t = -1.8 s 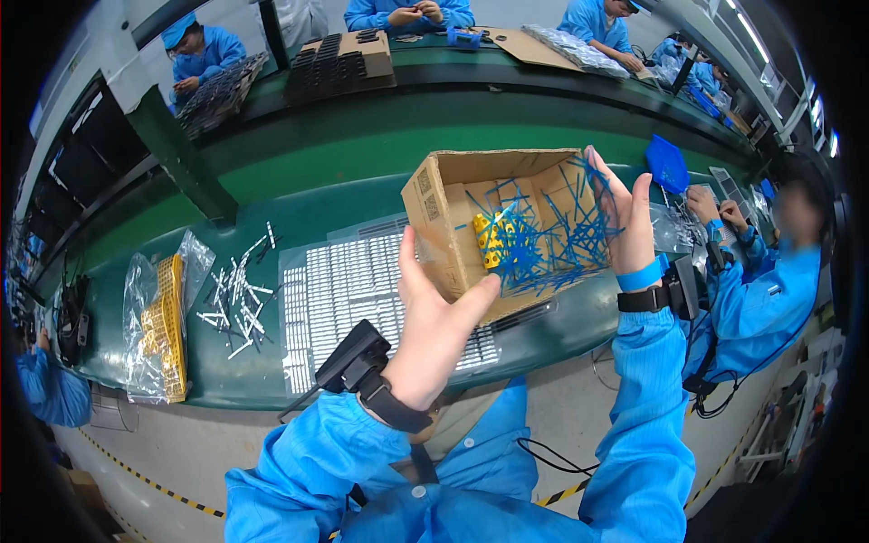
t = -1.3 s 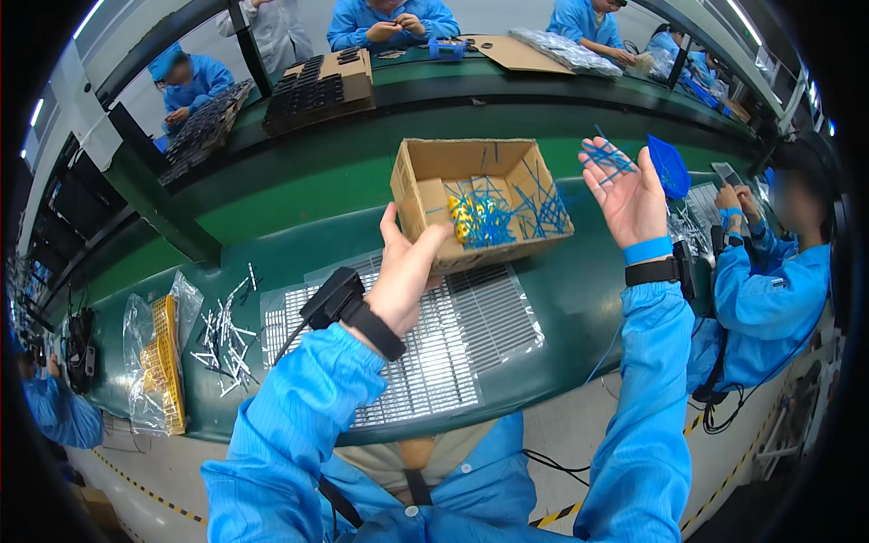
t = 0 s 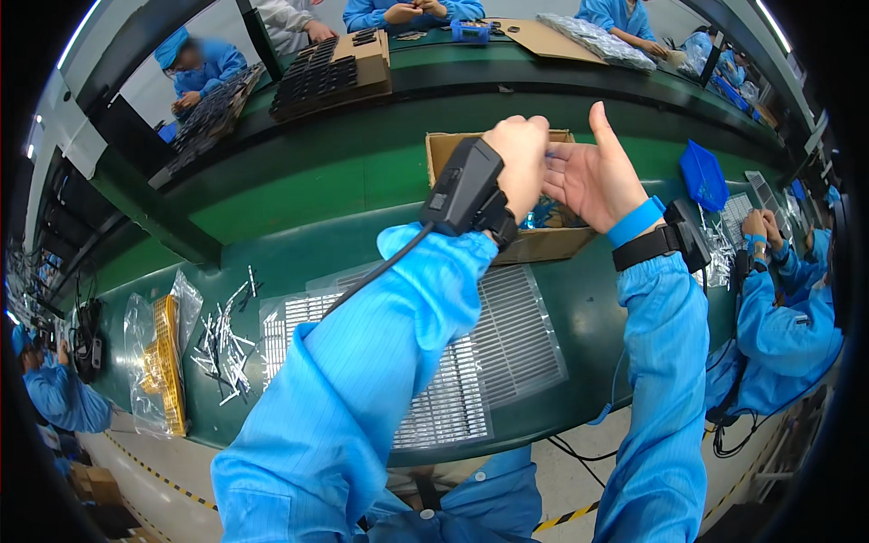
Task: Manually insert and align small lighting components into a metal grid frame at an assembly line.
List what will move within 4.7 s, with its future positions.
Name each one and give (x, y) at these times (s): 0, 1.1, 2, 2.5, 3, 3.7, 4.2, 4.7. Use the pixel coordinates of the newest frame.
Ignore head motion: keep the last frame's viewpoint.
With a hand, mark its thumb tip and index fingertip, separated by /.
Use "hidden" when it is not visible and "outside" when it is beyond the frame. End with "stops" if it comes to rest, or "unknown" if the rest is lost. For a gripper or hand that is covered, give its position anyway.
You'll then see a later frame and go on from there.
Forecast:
left hand: (539, 153)/(534, 145) (499, 125)/(499, 115) (474, 125)/(486, 114) (447, 92)/(432, 75) (559, 112)/(551, 104) (517, 145)/(515, 146) (469, 117)/(463, 110) (488, 101)/(478, 85)
right hand: (596, 99)/(522, 144) (529, 161)/(530, 156) (617, 79)/(573, 102) (712, 98)/(626, 85) (738, 139)/(654, 97) (669, 110)/(581, 112) (632, 66)/(567, 82) (689, 66)/(631, 64)

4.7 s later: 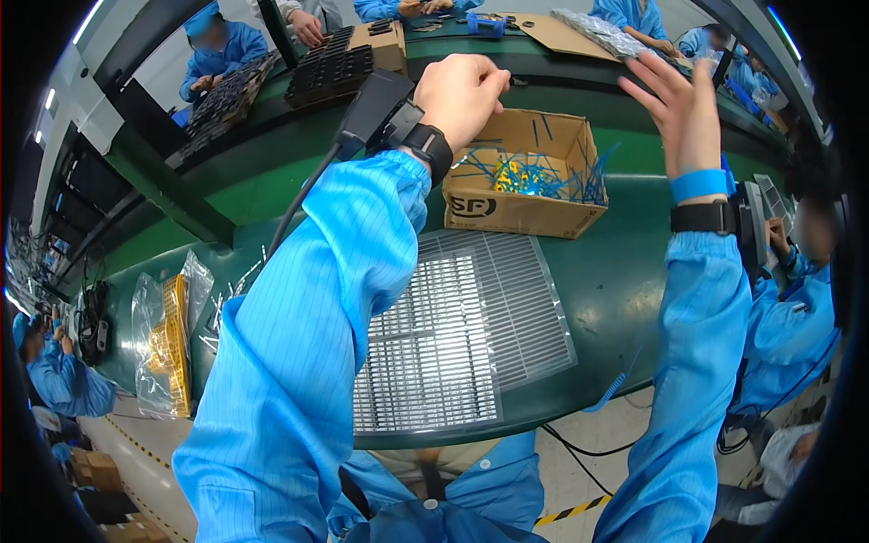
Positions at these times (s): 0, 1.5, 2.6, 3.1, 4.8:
clear sheet of dark strips: (521, 307) (521, 307) (521, 307) (518, 301) (566, 340)
left hand: (509, 90)/(499, 75) (574, 163)/(579, 162) (425, 136)/(451, 65) (403, 445)/(397, 393) (479, 425)/(464, 352)
right hand: (702, 65)/(647, 61) (623, 197)/(615, 193) (643, 239)/(632, 235) (581, 300)/(598, 299) (631, 331)/(634, 338)

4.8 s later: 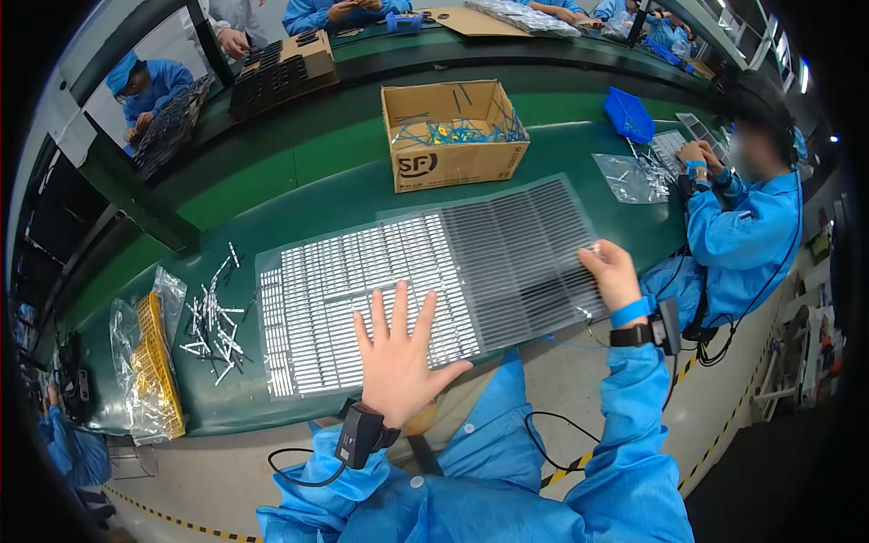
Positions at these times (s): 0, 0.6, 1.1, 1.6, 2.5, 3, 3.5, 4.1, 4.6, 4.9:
clear sheet of dark strips: (519, 265) (610, 266) (683, 301) (607, 331) (355, 296) (354, 295) (356, 295) (355, 295) (357, 298) (391, 292)
left hand: (462, 366)/(430, 296) (473, 380)/(459, 319) (528, 316)/(552, 321) (521, 380)/(526, 384) (266, 333)/(256, 340) (266, 343)/(249, 331) (269, 346)/(246, 321) (271, 348)/(247, 321) (275, 353)/(251, 327) (305, 349)/(281, 319)
right hand: (577, 252)/(583, 259) (679, 274)/(677, 270) (751, 295)/(747, 284) (765, 303)/(750, 282) (441, 281)/(448, 275) (441, 281)/(448, 274) (442, 282)/(448, 275) (444, 283)/(449, 276) (450, 283)/(453, 277) (485, 272)/(488, 266)

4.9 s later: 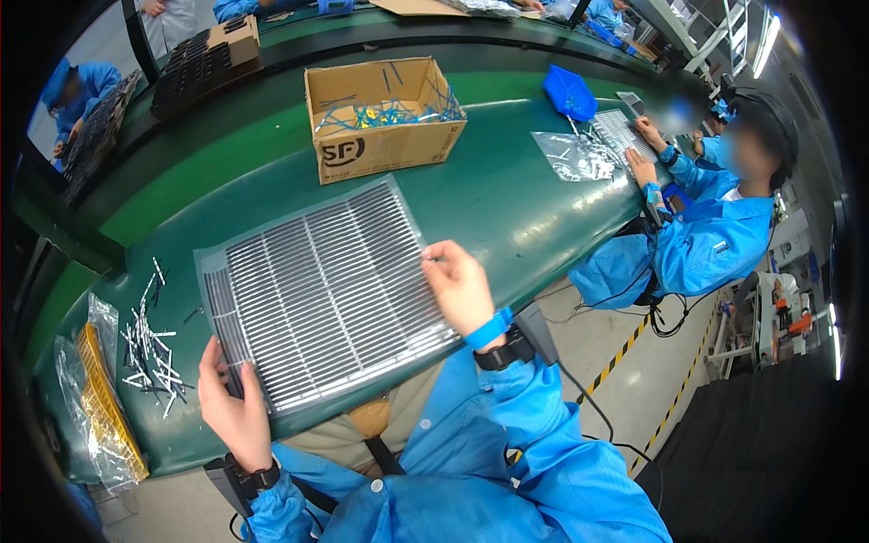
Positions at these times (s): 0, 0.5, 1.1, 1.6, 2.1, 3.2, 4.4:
clear sheet of dark strips: (323, 296) (337, 294) (363, 255) stops
left hand: (244, 369)/(213, 339) (257, 373)/(230, 343) (421, 307)/(443, 277) (514, 197)/(531, 192) (509, 203)/(521, 196) (782, 436)/(786, 430) (170, 416)/(155, 409)
right hand: (423, 264)/(424, 257) (439, 254)/(437, 245) (484, 224)/(481, 226) (551, 195)/(545, 195) (565, 203)/(557, 201) (526, 210)/(525, 216) (555, 198)/(552, 200)

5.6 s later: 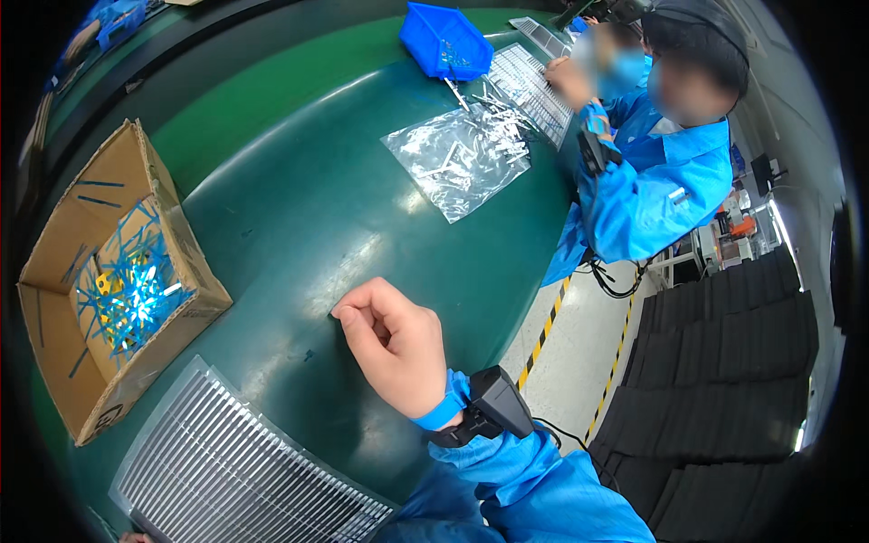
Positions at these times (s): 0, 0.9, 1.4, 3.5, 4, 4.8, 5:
right hand: (346, 309)/(351, 311) (335, 288)/(336, 287) (328, 346)/(325, 348) outside outside outside (249, 524)/(245, 530)

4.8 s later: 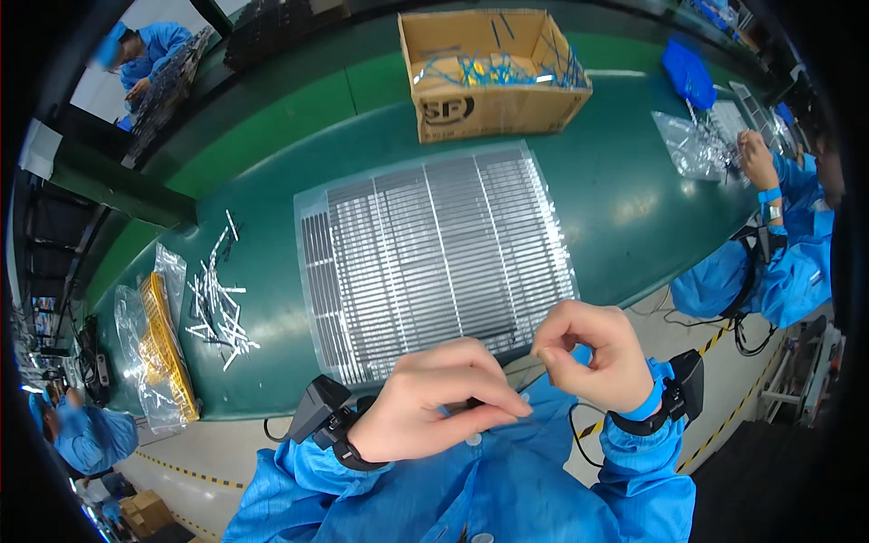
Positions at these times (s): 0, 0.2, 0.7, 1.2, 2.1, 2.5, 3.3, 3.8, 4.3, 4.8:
thin white light strip: (496, 388) (473, 385) (452, 257) (505, 287) (582, 323) (608, 337) (538, 306) stops
left hand: (503, 421)/(521, 405) (462, 377)/(463, 366) (429, 293)/(433, 260) (469, 309)/(463, 265) (471, 328)/(503, 318) stops
right hand: (546, 352)/(544, 348) (561, 185)/(558, 184) (588, 50)/(596, 45) (617, 154)/(616, 161) (610, 309)/(601, 323) (631, 337)/(616, 346) (562, 297)/(563, 306) (561, 298)/(563, 310) stops

